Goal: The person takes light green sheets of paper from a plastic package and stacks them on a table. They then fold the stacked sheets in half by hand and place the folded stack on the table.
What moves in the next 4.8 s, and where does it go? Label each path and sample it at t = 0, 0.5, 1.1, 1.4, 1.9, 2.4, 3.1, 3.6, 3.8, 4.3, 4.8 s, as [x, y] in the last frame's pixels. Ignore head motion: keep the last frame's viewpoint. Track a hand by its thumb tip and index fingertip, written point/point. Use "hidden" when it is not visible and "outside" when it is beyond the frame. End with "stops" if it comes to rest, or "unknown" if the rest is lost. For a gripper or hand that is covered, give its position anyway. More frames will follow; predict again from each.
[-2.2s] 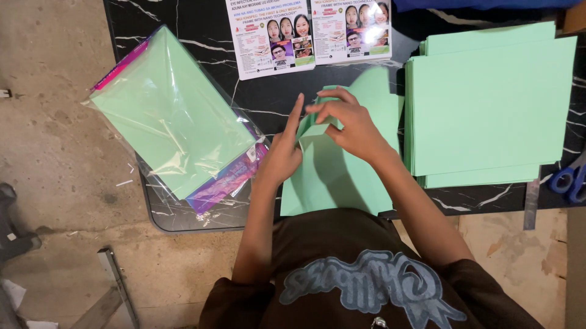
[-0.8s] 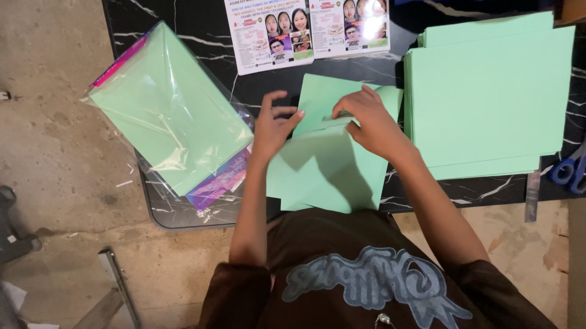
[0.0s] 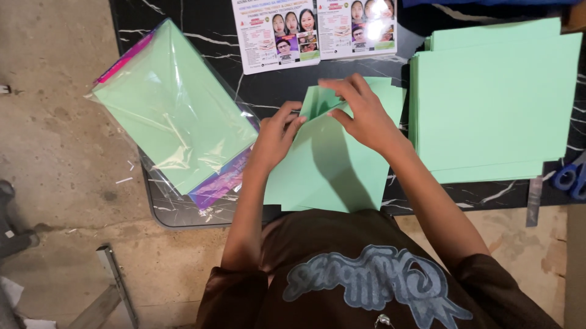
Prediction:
left hand: [303, 119]/[303, 107] [308, 113]/[300, 102] [308, 113]/[291, 98] [301, 107]/[285, 90] [314, 120]/[305, 101] [306, 118]/[288, 80] [310, 111]/[288, 77] [315, 126]/[305, 88] [316, 124]/[306, 91] [309, 117]/[292, 75] [312, 116]/[305, 83]
right hand: [331, 113]/[326, 92] [361, 128]/[343, 120] [357, 119]/[344, 109] [378, 131]/[362, 118] [355, 121]/[353, 109] [345, 118]/[343, 93] [350, 127]/[349, 117] [336, 117]/[328, 90] [342, 119]/[340, 110] [370, 127]/[359, 115] [350, 122]/[345, 112]

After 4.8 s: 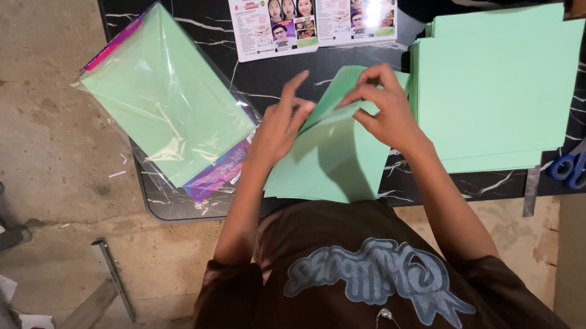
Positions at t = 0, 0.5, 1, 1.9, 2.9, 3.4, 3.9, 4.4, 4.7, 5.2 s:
bunch of light green paper sheets: [336, 140] [342, 136] [344, 137] [349, 136] stops
left hand: [311, 107]/[303, 72] [311, 96]/[305, 91] [313, 106]/[318, 91] [314, 104]/[318, 89] [320, 106]/[320, 94] [322, 97]/[315, 93] [322, 106]/[323, 95] [320, 98]/[313, 95] [319, 101]/[318, 93] [323, 103]/[321, 97]
right hand: [349, 112]/[344, 102] [373, 124]/[358, 113] [335, 103]/[336, 88] [349, 106]/[355, 58] [345, 100]/[344, 73] [372, 114]/[363, 104] [351, 102]/[348, 71] [367, 111]/[364, 100] [358, 102]/[360, 80] [363, 103]/[360, 92]

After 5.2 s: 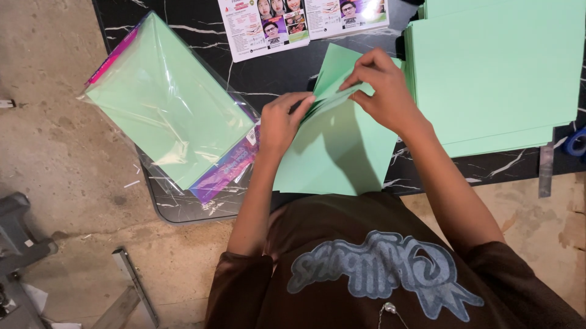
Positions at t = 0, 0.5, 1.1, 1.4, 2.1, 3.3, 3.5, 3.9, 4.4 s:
left hand: [311, 100]/[309, 94] [313, 103]/[311, 95] [312, 97]/[307, 80] [304, 111]/[304, 98] [303, 93]/[285, 80] [311, 96]/[304, 89] [307, 95]/[305, 85] [309, 106]/[313, 85] [306, 100]/[326, 101]
right hand: [351, 96]/[346, 86] [352, 98]/[346, 92] [351, 105]/[346, 84] [339, 103]/[326, 52] [348, 103]/[332, 93] [366, 112]/[343, 101] [363, 108]/[344, 99] [332, 103]/[327, 77] [344, 101]/[346, 88]

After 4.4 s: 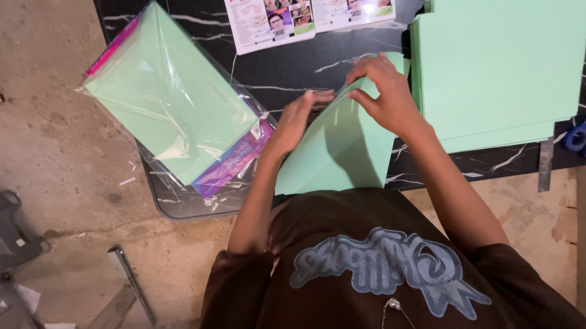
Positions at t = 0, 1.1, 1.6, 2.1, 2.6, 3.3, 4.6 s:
bunch of light green paper sheets: [345, 128] [389, 115] [389, 109] [390, 94] [356, 103] [367, 78] [391, 72]
left hand: [311, 94]/[330, 96] [327, 133]/[321, 102] [333, 140]/[319, 97] [328, 114]/[321, 101] [320, 113]/[317, 104] [292, 92]/[285, 86] [306, 80]/[297, 59]
right hand: [349, 95]/[352, 82] [414, 124]/[420, 99] [434, 135]/[450, 81] [559, 212]/outside [553, 216]/outside [510, 235]/outside [453, 82]/[465, 71]

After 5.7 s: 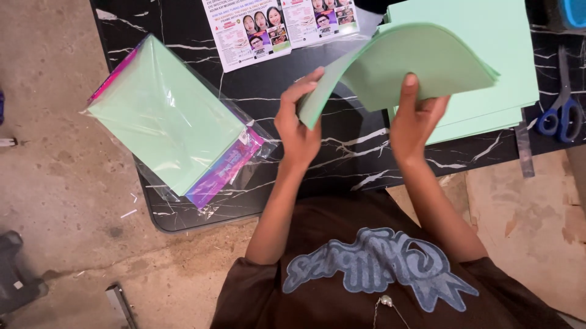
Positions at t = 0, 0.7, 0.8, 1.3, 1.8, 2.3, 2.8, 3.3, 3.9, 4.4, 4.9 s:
bunch of light green paper sheets: [389, 59] [366, 48] [374, 59] [352, 61] [319, 91] [310, 96] [309, 127] [436, 48] [448, 63] [455, 62] [443, 52]
left hand: [319, 95]/[310, 83] [305, 114]/[302, 98] [308, 113]/[306, 98] [289, 120]/[283, 107] [280, 147]/[280, 136] [273, 137]/[259, 120] [292, 163]/[285, 158] [397, 122]/[383, 110] [419, 114]/[395, 103] [420, 119]/[395, 103] [393, 123]/[383, 151]
right hand: [410, 80]/[429, 63] [373, 110]/[377, 104] [371, 112]/[376, 106] [368, 123]/[368, 108] [358, 153]/[349, 128] [366, 153]/[357, 133] [345, 154]/[346, 150] [498, 112]/[506, 78] [506, 111]/[511, 76] [519, 106]/[520, 79] [501, 109]/[512, 123]

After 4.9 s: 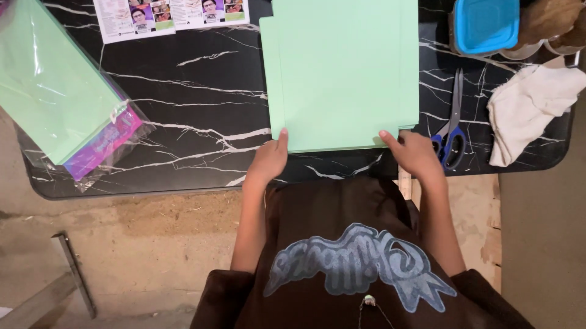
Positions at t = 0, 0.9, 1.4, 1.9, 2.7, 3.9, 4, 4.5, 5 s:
bunch of light green paper sheets: [339, 69] [324, 78] stops
left hand: [284, 130]/[282, 155] [249, 75]/[259, 79] [234, 68]/[241, 55] [246, 67]/[252, 56] [250, 71]/[245, 70] [274, 90]/[255, 84] [270, 89]/[255, 84] [268, 83]/[276, 88] [244, 93]/[254, 87]
right hand: [381, 132]/[397, 146] [410, 85]/[419, 71] [405, 65]/[405, 51] [404, 72]/[403, 58] [411, 70]/[416, 59] [400, 82]/[404, 72] stops

